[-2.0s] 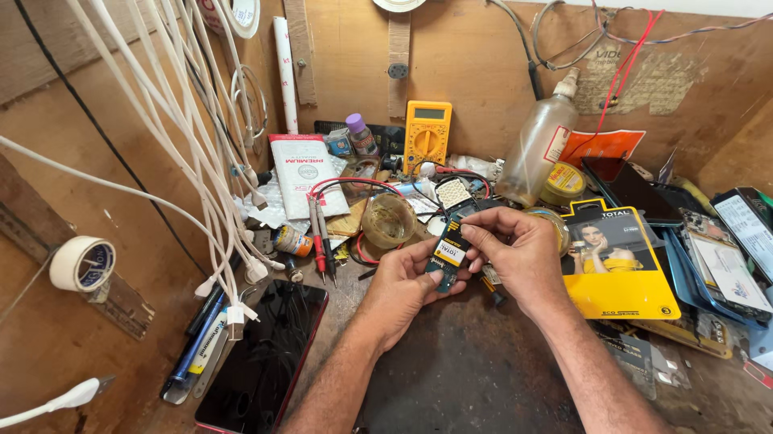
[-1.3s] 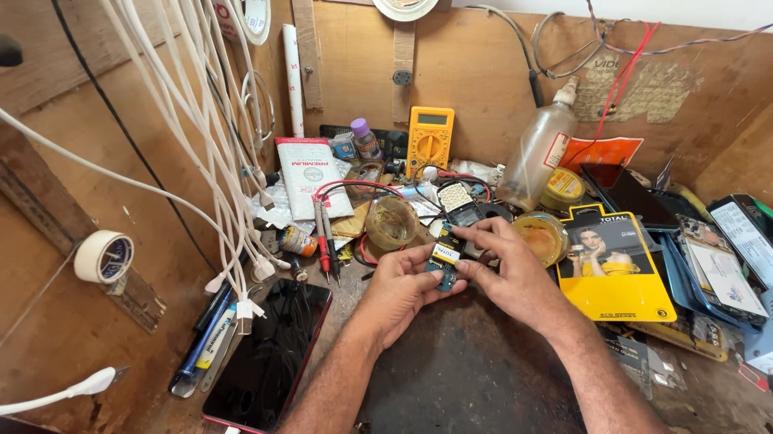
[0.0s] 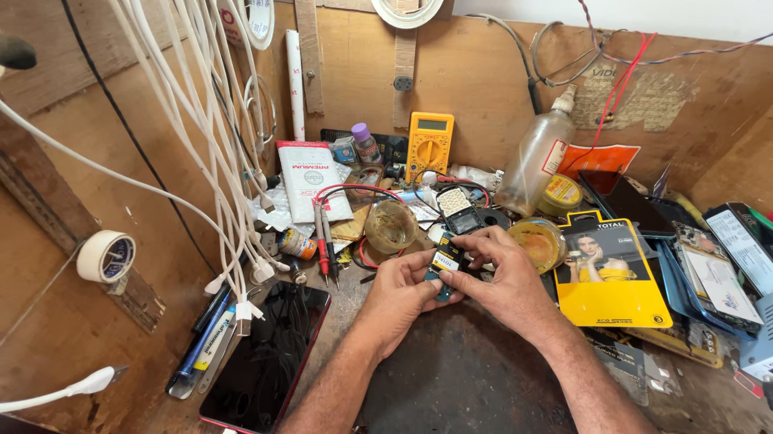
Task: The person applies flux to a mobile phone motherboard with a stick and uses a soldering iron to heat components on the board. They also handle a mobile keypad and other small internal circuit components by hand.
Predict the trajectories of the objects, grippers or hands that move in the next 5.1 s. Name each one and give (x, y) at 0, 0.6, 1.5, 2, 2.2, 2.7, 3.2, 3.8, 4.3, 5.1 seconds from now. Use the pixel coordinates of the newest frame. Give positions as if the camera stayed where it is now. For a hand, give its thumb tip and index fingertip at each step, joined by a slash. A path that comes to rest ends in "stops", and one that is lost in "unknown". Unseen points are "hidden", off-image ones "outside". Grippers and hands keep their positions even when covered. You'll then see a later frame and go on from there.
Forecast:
phone motherboard with screen and keypad: (444, 268) (466, 244) (474, 231) stops
left hand: (440, 282)/(450, 254) (417, 239)/(433, 234) (455, 254)/(449, 217) stops
right hand: (447, 277)/(454, 243) (483, 241)/(469, 232) (500, 235)/(471, 229) stops

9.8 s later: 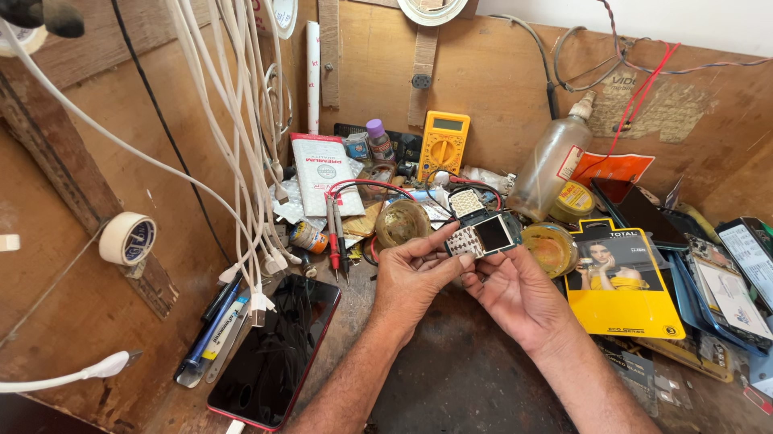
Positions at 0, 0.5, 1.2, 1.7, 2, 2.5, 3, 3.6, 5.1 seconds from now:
phone motherboard with screen and keypad: (482, 236) (481, 238) (499, 232) (494, 252) (502, 261) (497, 289) (484, 329) (473, 345) (446, 314)
black, yellow and white phone battery: hidden hidden hidden hidden (477, 250) (487, 252) (470, 276) (452, 277) (452, 277)
black and yellow screwdriver-like stick: hidden hidden hidden hidden hidden (500, 294) (495, 291) (489, 288) (500, 337)
left hand: (467, 261)/(459, 226) (466, 261)/(459, 227) (486, 269)/(459, 214) (476, 277)/(473, 226) (476, 279)/(470, 234) (447, 299)/(439, 260) (441, 334)/(434, 303) (441, 339)/(441, 305) (434, 322)/(424, 276)
right hand: (506, 242)/(483, 234) (507, 244)/(483, 235) (521, 237)/(500, 228) (487, 251)/(480, 240) (488, 251)/(488, 237) (503, 242)/(501, 247) (486, 260)/(492, 245) (484, 298)/(503, 287) (499, 340)/(497, 319)

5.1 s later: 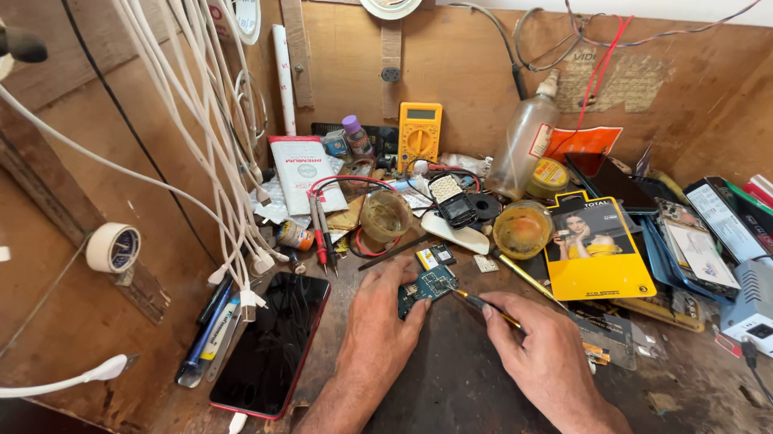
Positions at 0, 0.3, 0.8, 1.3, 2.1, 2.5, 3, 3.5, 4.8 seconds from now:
phone motherboard with screen and keypad: (426, 289) (431, 288) (457, 291) stops
black and yellow screwdriver-like stick: (489, 310) (490, 315) (570, 277) (597, 282) (549, 251) (547, 254) (543, 258) stops
round tub of amber flux: (523, 229) (523, 229) (523, 229) (527, 228) (508, 232) stops
left hand: (425, 302)/(412, 259) (426, 303)/(412, 260) (468, 290)/(451, 238) (541, 253)/(517, 191) (524, 256)/(489, 188) stops
right hand: (488, 313)/(485, 293) (487, 319)/(482, 302) (571, 284)/(578, 266) (593, 284)/(610, 273) (547, 248)/(550, 237) (544, 252)/(546, 242) (539, 256)/(539, 246) (543, 252)/(545, 243) (539, 255)/(538, 247)

